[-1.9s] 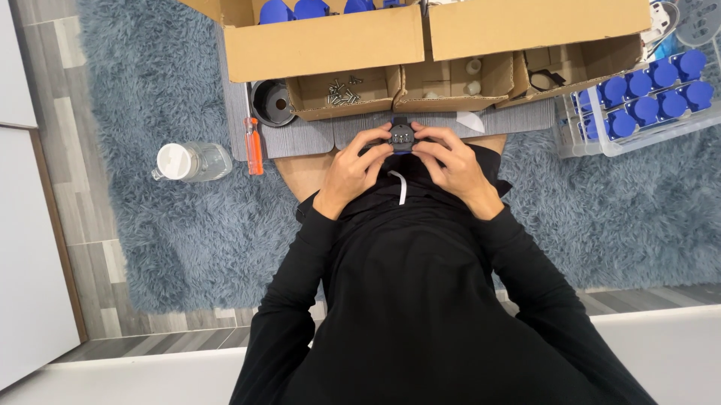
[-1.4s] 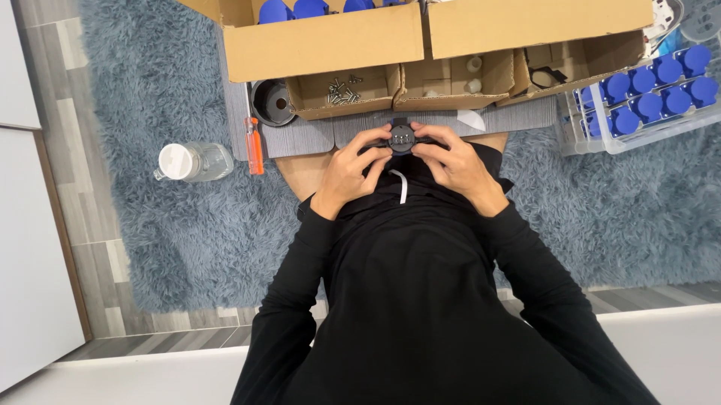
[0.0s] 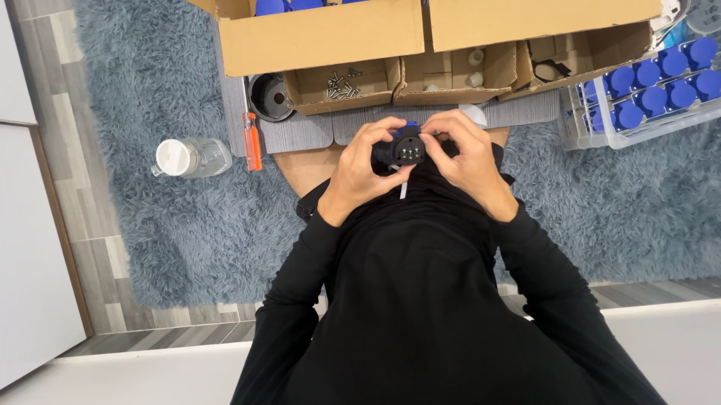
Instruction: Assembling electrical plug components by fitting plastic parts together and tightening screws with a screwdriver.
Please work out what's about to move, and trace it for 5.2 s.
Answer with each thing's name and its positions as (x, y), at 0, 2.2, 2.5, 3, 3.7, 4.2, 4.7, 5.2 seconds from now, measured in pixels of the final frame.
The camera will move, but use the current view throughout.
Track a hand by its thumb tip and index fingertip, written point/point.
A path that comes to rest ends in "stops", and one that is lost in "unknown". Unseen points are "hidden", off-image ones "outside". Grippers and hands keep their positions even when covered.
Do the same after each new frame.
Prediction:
blue socket cover with black terminal core: (408, 146) (365, 143) (360, 143) (400, 155) (404, 159) (392, 144) (386, 136) (388, 136)
white plastic socket housing: hidden outside (503, 54) (421, 145) (403, 138) (391, 124) stops
left hand: (412, 158)/(392, 140) (368, 157)/(345, 142) (370, 160)/(345, 134) (412, 176)/(407, 154) (416, 177)/(400, 122) (402, 157)/(390, 114) (401, 146)/(385, 109) (399, 144)/(388, 110)
right hand: (422, 133)/(423, 131) outside (494, 81)/(534, 68) (407, 170)/(419, 124) (408, 173)/(415, 133) (454, 91)/(457, 72) (426, 74)/(462, 89) (427, 75)/(456, 86)

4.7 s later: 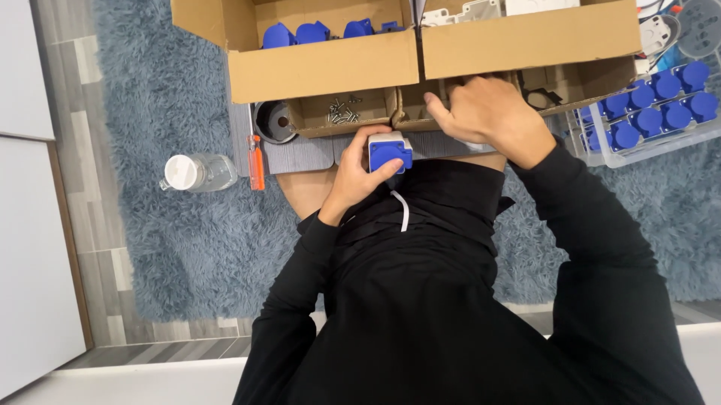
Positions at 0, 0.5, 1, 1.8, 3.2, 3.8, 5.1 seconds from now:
blue socket cover with black terminal core: (389, 155) (391, 157) (390, 154) (381, 163) (392, 167) (392, 181) (393, 155)
white plastic socket housing: (388, 137) (390, 141) (389, 140) (389, 149) (402, 149) (404, 159) (392, 168)
small white plastic cap: hidden hidden hidden (435, 161) (420, 155) (417, 161) hidden
left hand: (403, 165)/(388, 130) (401, 164)/(391, 131) (399, 163)/(390, 131) (392, 166)/(385, 137) (415, 182)/(395, 141) (408, 179)/(398, 149) (406, 174)/(381, 133)
right hand: (428, 98)/(462, 112) (428, 99)/(457, 109) (460, 128)/(453, 113) (428, 164)/(429, 149) (421, 160)/(422, 151) (416, 159)/(420, 163) (421, 169)/(430, 196)

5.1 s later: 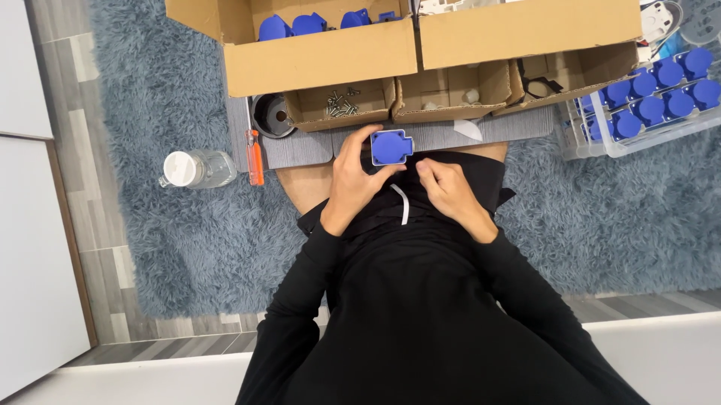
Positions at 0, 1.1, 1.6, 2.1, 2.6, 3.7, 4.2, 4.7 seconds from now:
orange-handled screwdriver: (254, 149) (248, 143) (246, 183) (379, 182) (425, 123) (488, 114) (486, 114) (486, 105)
left hand: (405, 166)/(378, 125) (255, 138)/(238, 127) (237, 172)/(222, 152) (375, 195)/(358, 172) (389, 196)/(386, 180) (334, 155)/(321, 135) (349, 118)/(342, 102) (346, 112)/(345, 95)
right hand: (419, 162)/(429, 189) (392, 192)/(407, 203) (376, 210)/(382, 213) (396, 203)/(405, 186) (436, 131)/(455, 115) (520, 114)/(557, 102) (518, 113)/(557, 101) (513, 107)/(555, 89)

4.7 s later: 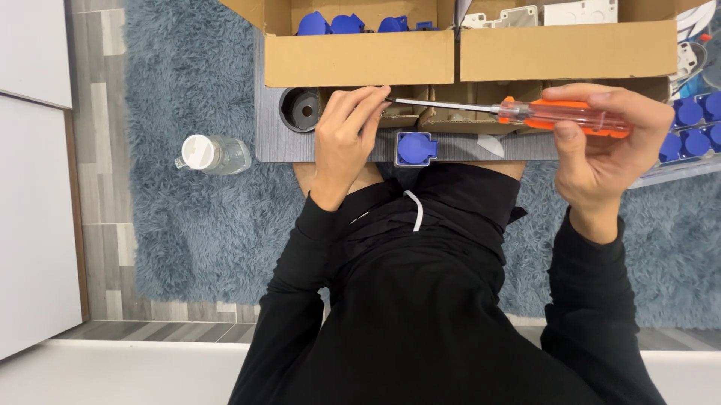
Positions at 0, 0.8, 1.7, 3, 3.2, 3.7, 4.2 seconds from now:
orange-handled screwdriver: (530, 113) (531, 93) (466, 85) (454, 87) stops
small metal screw: (385, 99) (439, 137) stops
left hand: (383, 106)/(386, 89) (428, 156)/(419, 128) (430, 165)/(409, 131) stops
right hand: (559, 117)/(606, 102) (529, 88)/(592, 32) (454, 98)/(476, 25) (456, 107)/(442, 35) (466, 106)/(441, 40) (411, 107)/(442, 39) (447, 112)/(440, 51)

